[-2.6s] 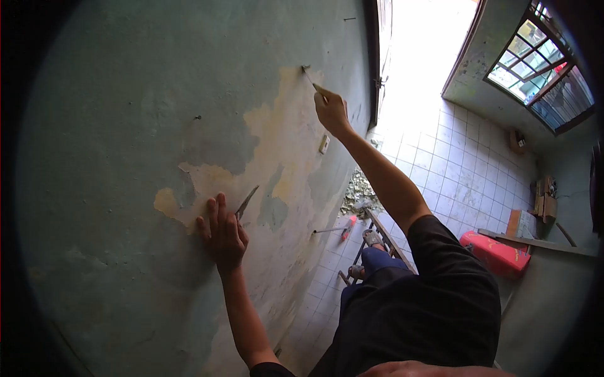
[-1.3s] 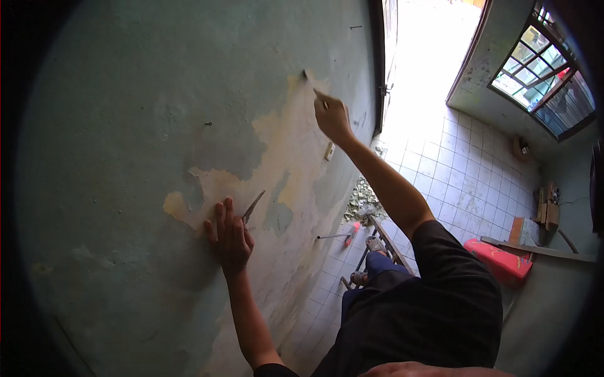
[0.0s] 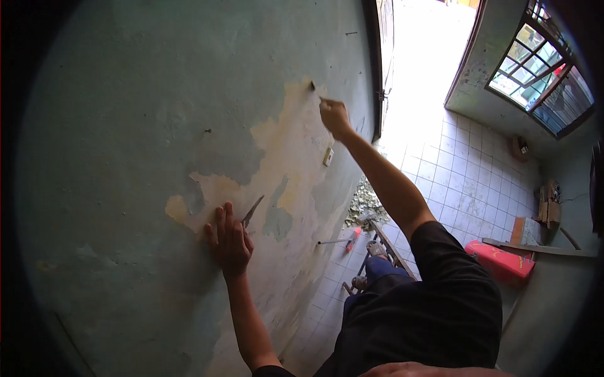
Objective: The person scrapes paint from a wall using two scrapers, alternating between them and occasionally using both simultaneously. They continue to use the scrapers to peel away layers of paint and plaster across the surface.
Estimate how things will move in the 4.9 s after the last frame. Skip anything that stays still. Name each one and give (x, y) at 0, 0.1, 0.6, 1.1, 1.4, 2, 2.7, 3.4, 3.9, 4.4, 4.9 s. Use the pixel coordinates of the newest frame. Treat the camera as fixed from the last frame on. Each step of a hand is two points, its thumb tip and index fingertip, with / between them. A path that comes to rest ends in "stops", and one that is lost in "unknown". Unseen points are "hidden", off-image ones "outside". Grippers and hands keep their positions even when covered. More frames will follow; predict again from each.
narrow putty knife with handle: (319, 96) (324, 92) (323, 96) (326, 95) (324, 98) (323, 97) (317, 97) (321, 93) (328, 98) (348, 215) (304, 231)
wide dark rectangular scraper blade: (250, 213) (250, 213) (251, 213) (251, 213) (251, 212) (251, 212) (251, 213) (251, 212) (251, 212) (250, 213) (245, 233)
left hand: (240, 226)/(237, 223) (239, 224)/(237, 222) (239, 224)/(236, 221) (238, 226)/(237, 223) (238, 225)/(237, 222) (239, 225)/(237, 222) (240, 224)/(237, 223) (238, 225)/(237, 223) (240, 228)/(238, 225) (240, 226)/(238, 223) (239, 245)/(237, 237)
right hand: (325, 103)/(320, 101) (326, 100)/(321, 102) (325, 102)/(321, 102) (326, 101)/(322, 107) (326, 103)/(324, 114) (325, 102)/(321, 108) (323, 101)/(320, 107) (323, 98)/(319, 100) (332, 114)/(333, 120) (346, 209)/(349, 216) (313, 246)/(311, 240)

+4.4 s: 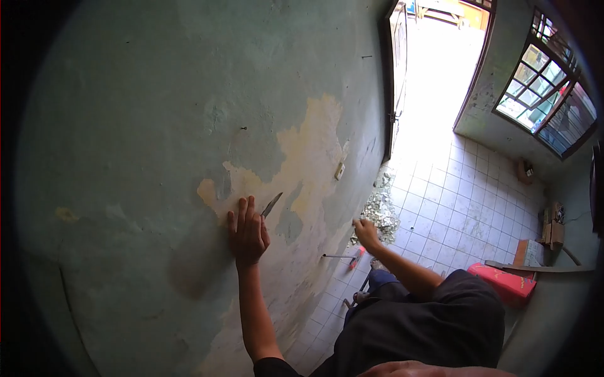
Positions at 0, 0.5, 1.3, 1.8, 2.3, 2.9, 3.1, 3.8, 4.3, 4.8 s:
narrow putty knife with handle: (356, 223) (317, 227) (308, 272) (322, 265) (328, 244) (321, 175) (316, 153) (310, 150) stops
wide dark rectangular scraper blade: (269, 207) (265, 222) (286, 266) (302, 264) (310, 241) (241, 172) (241, 167) stops
left hand: (258, 218)/(256, 215) (258, 231)/(256, 226) (280, 275)/(283, 274) (298, 272)/(298, 269) (312, 245)/(302, 241) (239, 194)/(240, 178) (242, 190)/(240, 175) (243, 185)/(235, 170) stops
right hand: (354, 217)/(356, 225) (323, 240)/(322, 237) (310, 282)/(314, 274) (326, 273)/(326, 279) (328, 252)/(332, 263) (323, 184)/(321, 174) (320, 168)/(318, 155) (316, 165)/(312, 152) stops

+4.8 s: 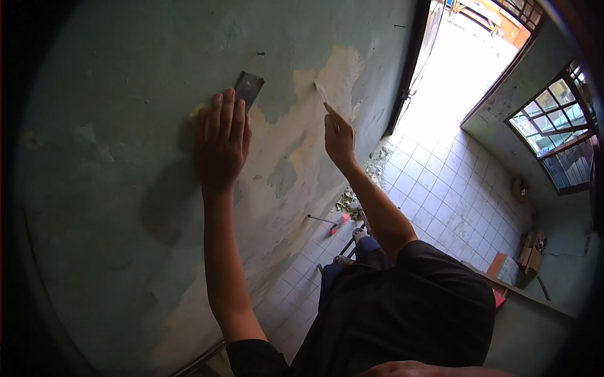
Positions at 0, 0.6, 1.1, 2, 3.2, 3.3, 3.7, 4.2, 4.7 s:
narrow putty knife with handle: (325, 100) (323, 93) (327, 84) (325, 93) (330, 86) (332, 81) (331, 81) (332, 79) (337, 69)
right hand: (328, 117)/(327, 104) (327, 113)/(326, 99) (329, 105)/(329, 90) (329, 108)/(328, 93) (334, 103)/(334, 90) (334, 100)/(334, 88) (336, 97)/(335, 85) (332, 99)/(333, 86) (338, 91)/(336, 79)

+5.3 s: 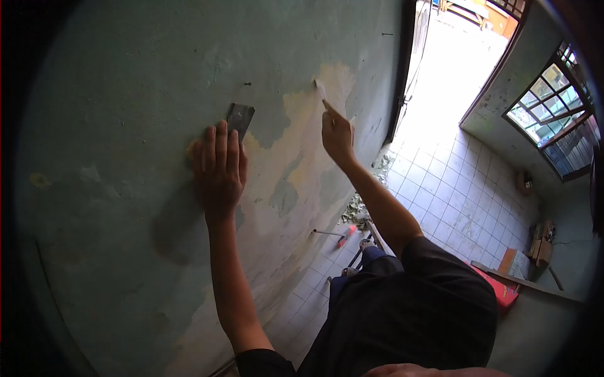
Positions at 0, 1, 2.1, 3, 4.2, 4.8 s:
narrow putty knife with handle: (323, 97) (323, 90) (328, 85) (329, 79) (326, 76) (335, 77)
right hand: (329, 112)/(326, 99) (330, 102)/(327, 89) (330, 101)/(330, 90) (330, 99)/(330, 88) (332, 86)/(332, 77) (339, 89)/(336, 81)

